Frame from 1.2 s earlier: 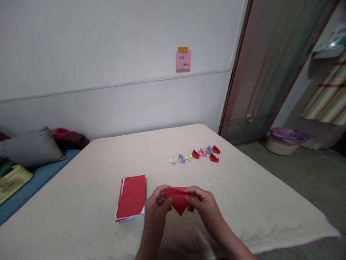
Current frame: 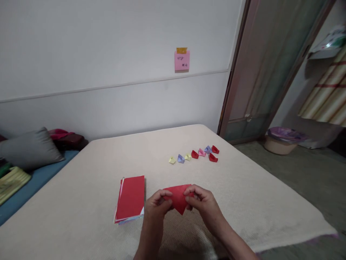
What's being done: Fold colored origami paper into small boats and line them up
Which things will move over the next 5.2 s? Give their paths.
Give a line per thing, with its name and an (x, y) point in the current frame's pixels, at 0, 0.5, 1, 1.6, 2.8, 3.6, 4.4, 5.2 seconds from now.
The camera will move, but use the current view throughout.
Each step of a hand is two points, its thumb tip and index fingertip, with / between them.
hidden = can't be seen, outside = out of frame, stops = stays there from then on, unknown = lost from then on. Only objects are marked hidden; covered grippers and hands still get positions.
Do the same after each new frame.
red origami paper: (178, 197) (179, 194) (177, 197) (177, 197) (178, 195) (178, 192) (166, 189) (177, 195)
left hand: (172, 199)/(172, 196) (178, 200)/(177, 197) (174, 200)/(174, 197) (174, 200)/(174, 197) (176, 199)/(178, 197) (172, 195)/(170, 190) (168, 194)/(168, 197) (179, 198)/(179, 195)
right hand: (186, 198)/(186, 196) (187, 195)/(187, 188) (189, 201)/(184, 196) (187, 201)/(185, 196) (189, 192)/(185, 190) (183, 197)/(187, 208) (181, 205)/(179, 195) (184, 197)/(186, 198)

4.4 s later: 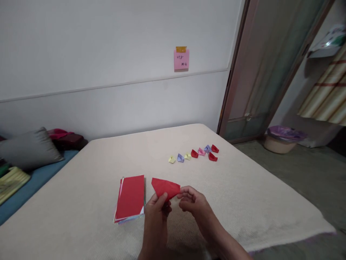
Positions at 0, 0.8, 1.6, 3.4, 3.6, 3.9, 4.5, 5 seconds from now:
red origami paper: (165, 188) (177, 194) (177, 203) stops
left hand: (168, 193)/(168, 196) (178, 197)/(179, 194) (167, 197)/(167, 196) (172, 194)/(174, 203) (172, 194)/(174, 201) (173, 194)/(171, 202) (174, 194)/(173, 203) (176, 194)/(175, 203)
right hand: (181, 204)/(179, 194) (184, 196)/(185, 197) (186, 200)/(182, 196) (188, 198)/(186, 196) (187, 199)/(186, 198) (186, 199)/(184, 197) (185, 201)/(184, 198) (184, 202)/(182, 200)

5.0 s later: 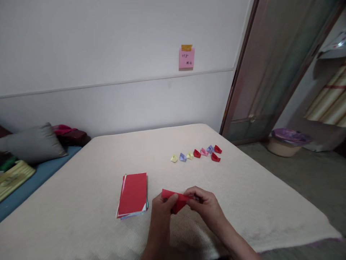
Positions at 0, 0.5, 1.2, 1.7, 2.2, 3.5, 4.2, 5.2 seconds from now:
left hand: (179, 193)/(178, 202) (176, 191)/(177, 199) (175, 191)/(177, 198) (176, 191)/(179, 198) (177, 192)/(179, 200) (172, 191)/(167, 188) (171, 190)/(169, 188) (167, 194)/(170, 192)
right hand: (186, 201)/(185, 199) (190, 192)/(186, 187) (189, 194)/(187, 187) (192, 189)/(188, 186) (187, 189)/(186, 200) (183, 207)/(175, 199) (179, 205)/(171, 198) (178, 208)/(169, 200)

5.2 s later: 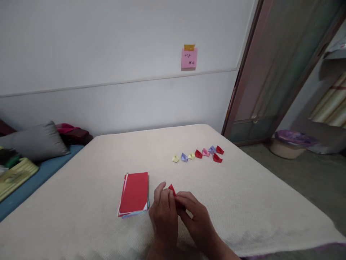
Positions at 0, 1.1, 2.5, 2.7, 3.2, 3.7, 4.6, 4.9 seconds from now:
red origami paper: (176, 199) (174, 201) (181, 207) (184, 212) (186, 201) (185, 197) stops
left hand: (169, 194)/(172, 192) (172, 190)/(172, 187) (174, 204)/(176, 202) (177, 207)/(177, 202) (182, 202)/(186, 201) (181, 196)/(182, 201) (181, 197)/(179, 198) (181, 197)/(175, 193)
right hand: (179, 208)/(171, 200) (181, 206)/(171, 202) (188, 204)/(184, 206) (187, 206)/(186, 209) (190, 197)/(182, 194) (192, 196)/(193, 196) (190, 195)/(191, 197) (189, 195)/(194, 195)

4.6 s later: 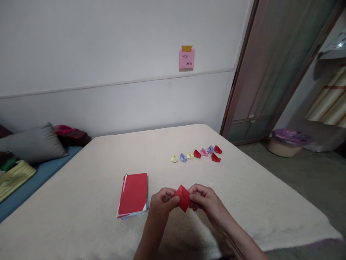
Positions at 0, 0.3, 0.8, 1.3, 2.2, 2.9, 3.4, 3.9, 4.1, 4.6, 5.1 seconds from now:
red origami paper: (183, 198) (182, 197) (184, 195) (182, 195) (183, 194) (185, 194) (180, 193) (185, 190) (181, 191) (178, 190) (180, 196)
left hand: (179, 198)/(177, 198) (179, 197)/(174, 193) (180, 196)/(179, 191) (176, 196)/(179, 196) (187, 199)/(181, 192) (185, 197)/(185, 201) (172, 190)/(175, 200) (186, 200)/(185, 192) (178, 196)/(182, 198) (180, 195)/(178, 197) (176, 192)/(178, 196)
right hand: (189, 195)/(190, 197) (188, 195)/(193, 195) (190, 192)/(190, 190) (190, 194)/(187, 195) (185, 197)/(190, 190) (185, 195)/(192, 188) (187, 193)/(192, 189) (192, 191)/(196, 189) (192, 190)/(195, 188) (183, 194)/(184, 192) (186, 198)/(184, 198)

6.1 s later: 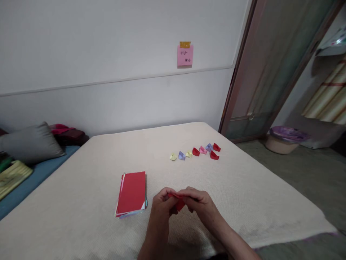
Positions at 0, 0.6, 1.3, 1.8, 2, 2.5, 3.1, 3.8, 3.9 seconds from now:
red origami paper: (178, 201) (180, 196) (178, 194) (178, 194) (178, 194) (180, 199) (179, 191) (179, 192) (181, 193)
left hand: (180, 195)/(178, 196) (179, 193)/(182, 196) (184, 198)/(182, 190) (184, 198)/(185, 195) (184, 197)/(181, 190) (176, 192)/(182, 201) stops
right hand: (183, 198)/(176, 195) (186, 196)/(179, 194) (187, 194)/(183, 195) (187, 194)/(184, 197) (186, 195)/(184, 199) (185, 196)/(183, 203) (187, 191)/(183, 193) (186, 197)/(181, 196) (185, 196)/(182, 197)

